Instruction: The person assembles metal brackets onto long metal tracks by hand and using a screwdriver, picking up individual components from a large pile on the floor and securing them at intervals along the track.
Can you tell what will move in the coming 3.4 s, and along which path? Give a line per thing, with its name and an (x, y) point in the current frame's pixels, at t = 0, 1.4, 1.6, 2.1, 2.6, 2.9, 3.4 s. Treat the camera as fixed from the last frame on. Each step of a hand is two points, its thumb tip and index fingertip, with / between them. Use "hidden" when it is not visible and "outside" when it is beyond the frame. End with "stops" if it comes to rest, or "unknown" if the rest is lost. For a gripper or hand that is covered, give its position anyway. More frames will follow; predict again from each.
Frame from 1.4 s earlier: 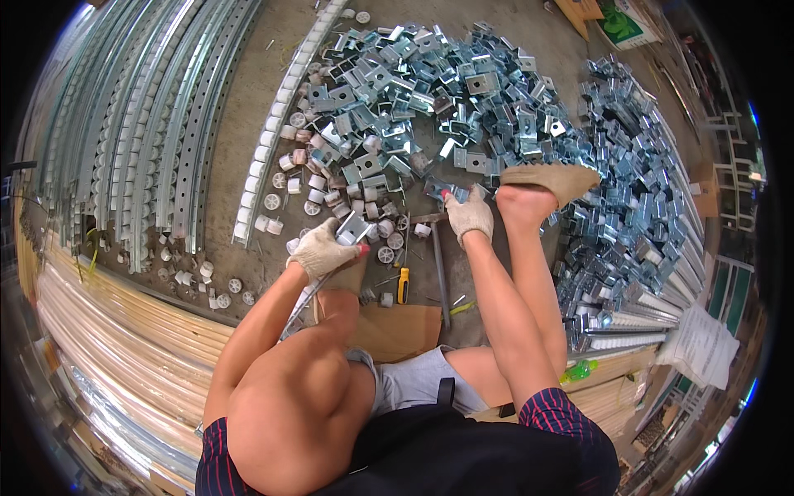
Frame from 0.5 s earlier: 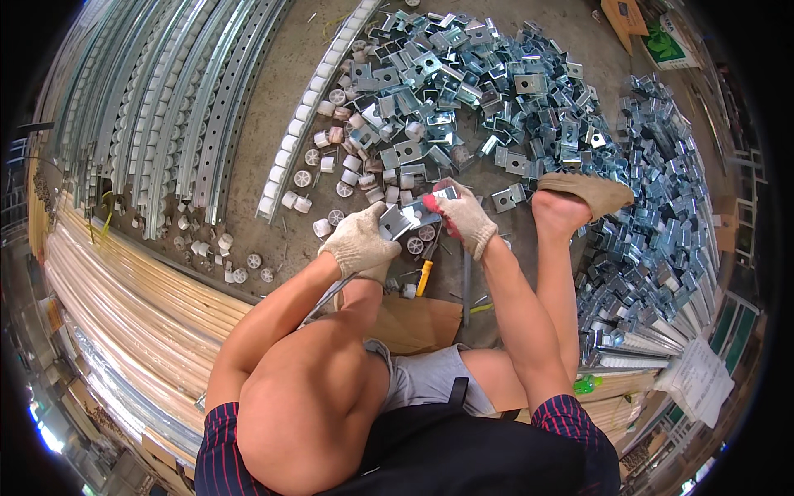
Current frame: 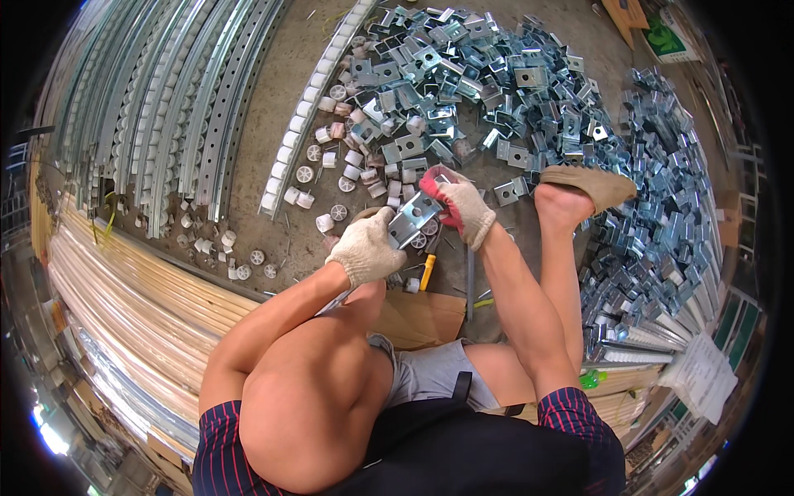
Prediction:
hammer with metal handle: (470, 260) (478, 227) (463, 230) (454, 213) (453, 199) (450, 191) (442, 188)
right hand: (422, 183)/(422, 179) (498, 240)/(486, 235) (479, 250)/(468, 240) (442, 235)/(448, 223) (436, 206)/(434, 184) (441, 209)/(432, 182) (435, 205)/(422, 184)

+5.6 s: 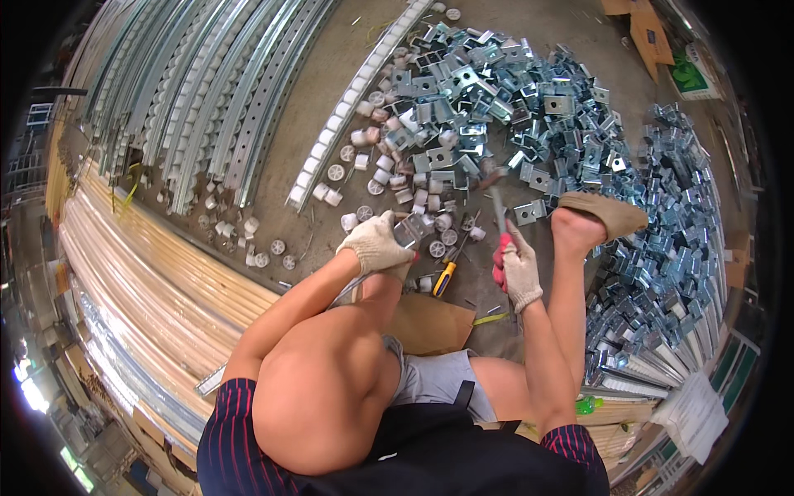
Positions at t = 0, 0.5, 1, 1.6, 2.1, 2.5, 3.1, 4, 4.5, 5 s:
metal track with white rollers: (345, 291) (329, 282) (273, 260) (630, 195) (734, 330) hidden hidden hidden (728, 302) (735, 298)
hammer with metal handle: (501, 221) (484, 251) (502, 277) stops
zinc-plated metal bracket: (413, 229) (400, 224) (427, 278) (509, 330) (705, 299) hidden hidden hidden hidden hidden
zinc-plated metal bracket: hidden hidden hidden hidden hidden hidden (687, 285) (623, 243) (485, 190) (407, 147)
left hand: (415, 258)/(397, 219) (340, 295)/(328, 274) (361, 283)/(363, 258) (455, 279)/(488, 245) (407, 249)/(418, 218) (393, 234)/(398, 212) (313, 179)/(310, 174) (607, 269)/(635, 220) (485, 200)/(488, 174) (401, 134)/(407, 117)
right hand: (502, 250)/(499, 223) (466, 267)/(495, 233) (431, 299)/(421, 267) (516, 301)/(531, 291) (719, 306)/(702, 300) (648, 272)/(648, 266) (688, 281)/(692, 284) (640, 233)/(645, 212) (712, 283)/(719, 268) (707, 259)/(709, 247)

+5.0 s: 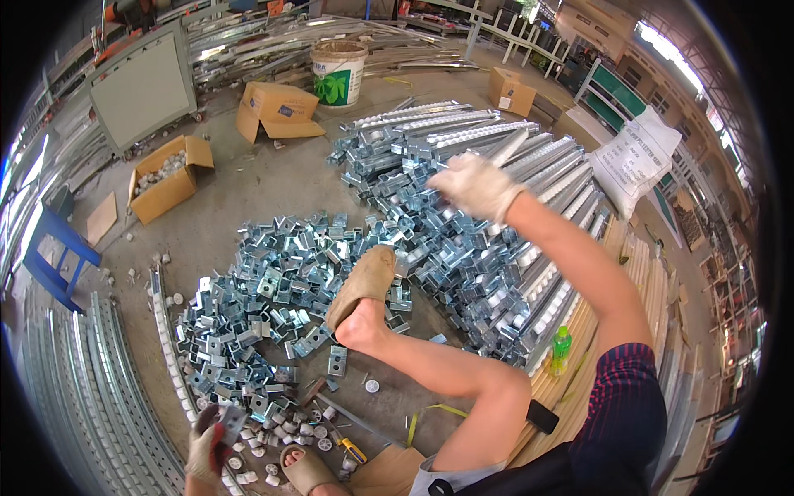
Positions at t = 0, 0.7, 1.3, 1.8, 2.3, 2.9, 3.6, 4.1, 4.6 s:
metal track with white rollers: (502, 154) (480, 170) (487, 171) (486, 172) (486, 172) (484, 172) (496, 167) (499, 159) (519, 145)
zinc-plated metal bracket: (231, 424) (399, 220) (425, 215) (421, 213) (422, 215) (417, 216) (430, 206) (440, 186) (475, 164)
left hand: (218, 424)/(214, 407) (387, 216)/(390, 206) (420, 228)/(421, 217) (413, 213)/(409, 205) (425, 210)/(408, 203) (401, 207)/(403, 196) (406, 188)/(399, 188) (323, 317)/(306, 308) (223, 490)/(217, 485)
right hand: (446, 194)/(436, 186) (470, 184)/(443, 195) (461, 173)/(438, 181) (460, 172)/(436, 180) (460, 173)/(433, 183) (456, 179)/(427, 184) (469, 170)/(443, 177) (451, 169)/(440, 175) (474, 167)/(487, 158)

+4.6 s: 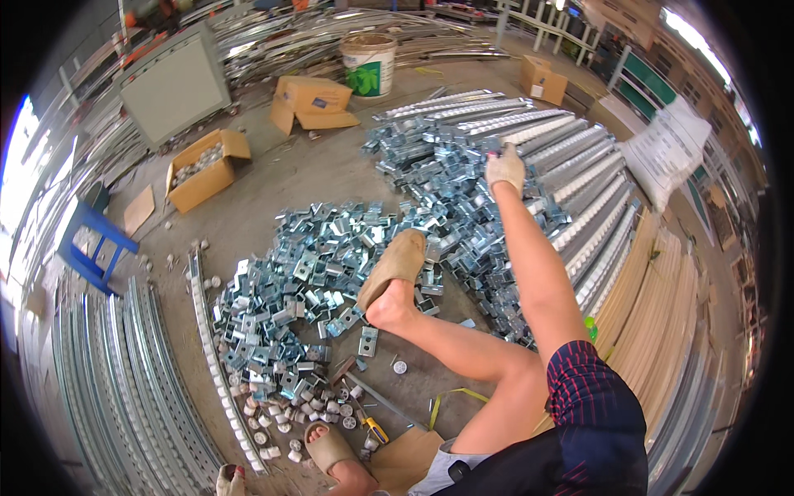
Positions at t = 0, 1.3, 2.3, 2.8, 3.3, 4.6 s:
metal track with white rollers: hidden (170, 399) (289, 431) (296, 471) outside outside
zinc-plated metal bracket: (368, 341) (368, 341) (368, 341) (368, 341) (367, 329) (308, 427)
left hand: (238, 467)/(234, 462) (202, 451)/(186, 457) (268, 482)/(245, 464) (308, 424)/(290, 419) (334, 459)/(310, 451) (326, 447)/(304, 427)
right hand: (492, 154)/(505, 145) (401, 316)/(388, 297) (289, 432)/(288, 441) (331, 431)/(328, 425) (360, 340)/(383, 318) (295, 400)/(301, 403)

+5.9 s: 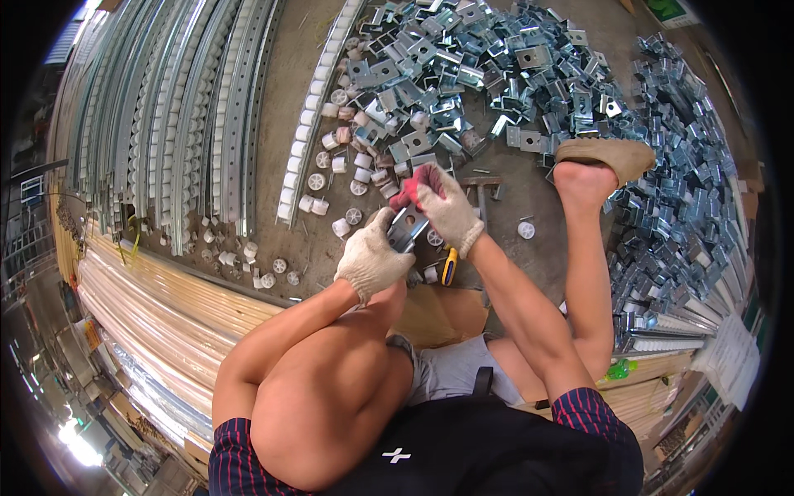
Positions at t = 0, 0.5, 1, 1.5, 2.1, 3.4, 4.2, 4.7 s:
metal track with white rollers: (347, 310) (345, 307) (348, 303) (349, 301) (347, 302) (360, 298) stops
hammer with metal handle: (481, 217) (485, 223) (471, 211) (469, 211) (481, 209) (477, 251) (490, 195) (553, 158)
zinc-plated metal bracket: (408, 224) (417, 211) (415, 212) (412, 213) (411, 213) (429, 211) (418, 208) (415, 201)
left hand: (407, 254)/(396, 216) (418, 250)/(395, 217) (408, 245)/(393, 216) (414, 246)/(400, 215) (412, 243)/(394, 209) (422, 236)/(403, 199) (422, 243)/(397, 212) (423, 242)/(396, 211)
right hand: (412, 183)/(411, 186) (485, 241)/(497, 231) (490, 238)/(480, 212) (495, 242)/(480, 210) (499, 236)/(499, 243) (489, 273)/(481, 286) (517, 217)/(514, 223) (508, 216)/(508, 222)

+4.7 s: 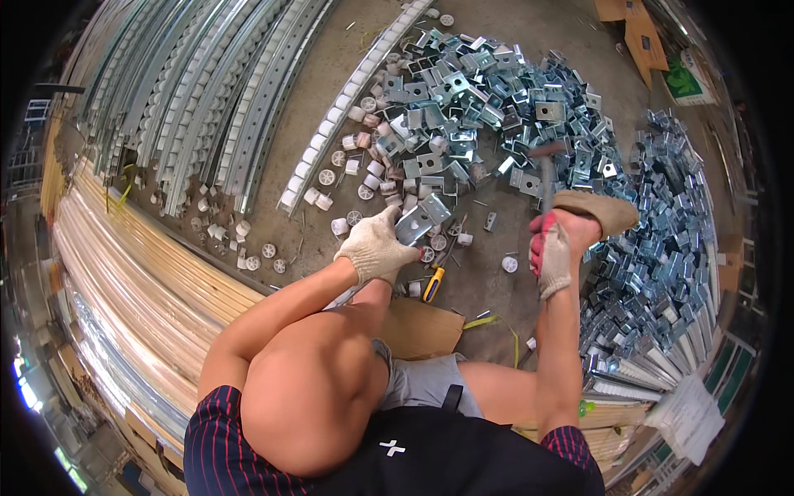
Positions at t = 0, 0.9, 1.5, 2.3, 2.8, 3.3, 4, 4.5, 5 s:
metal track with white rollers: (342, 298) (327, 304) (272, 312) (221, 289) (290, 288) (296, 283) (320, 301) (319, 311) (327, 312)
hammer with metal handle: (547, 205) (484, 216) (496, 266) (495, 268) (492, 272) hidden hidden hidden hidden
zinc-plated metal bracket: (422, 218) (397, 230) (351, 212) hidden hidden hidden hidden hidden hidden
zinc-plated metal bracket: hidden hidden hidden hidden hidden (458, 176) (420, 220) (417, 226) (414, 235)
left hand: (419, 258)/(397, 225) (399, 265)/(379, 225) (292, 318)/(277, 287) (145, 357)/(152, 345) (226, 356)/(239, 360) (309, 241)/(286, 222) (400, 251)/(382, 223) (397, 264)/(391, 226) (404, 274)/(398, 223)
right hand: (498, 249)/(496, 255) (499, 239)/(497, 243) (506, 267)/(503, 263) (496, 289)/(499, 285) (493, 292)/(500, 288) (466, 219)/(464, 192) (436, 200)/(432, 197) (434, 194)/(434, 194) (429, 205)/(429, 203)

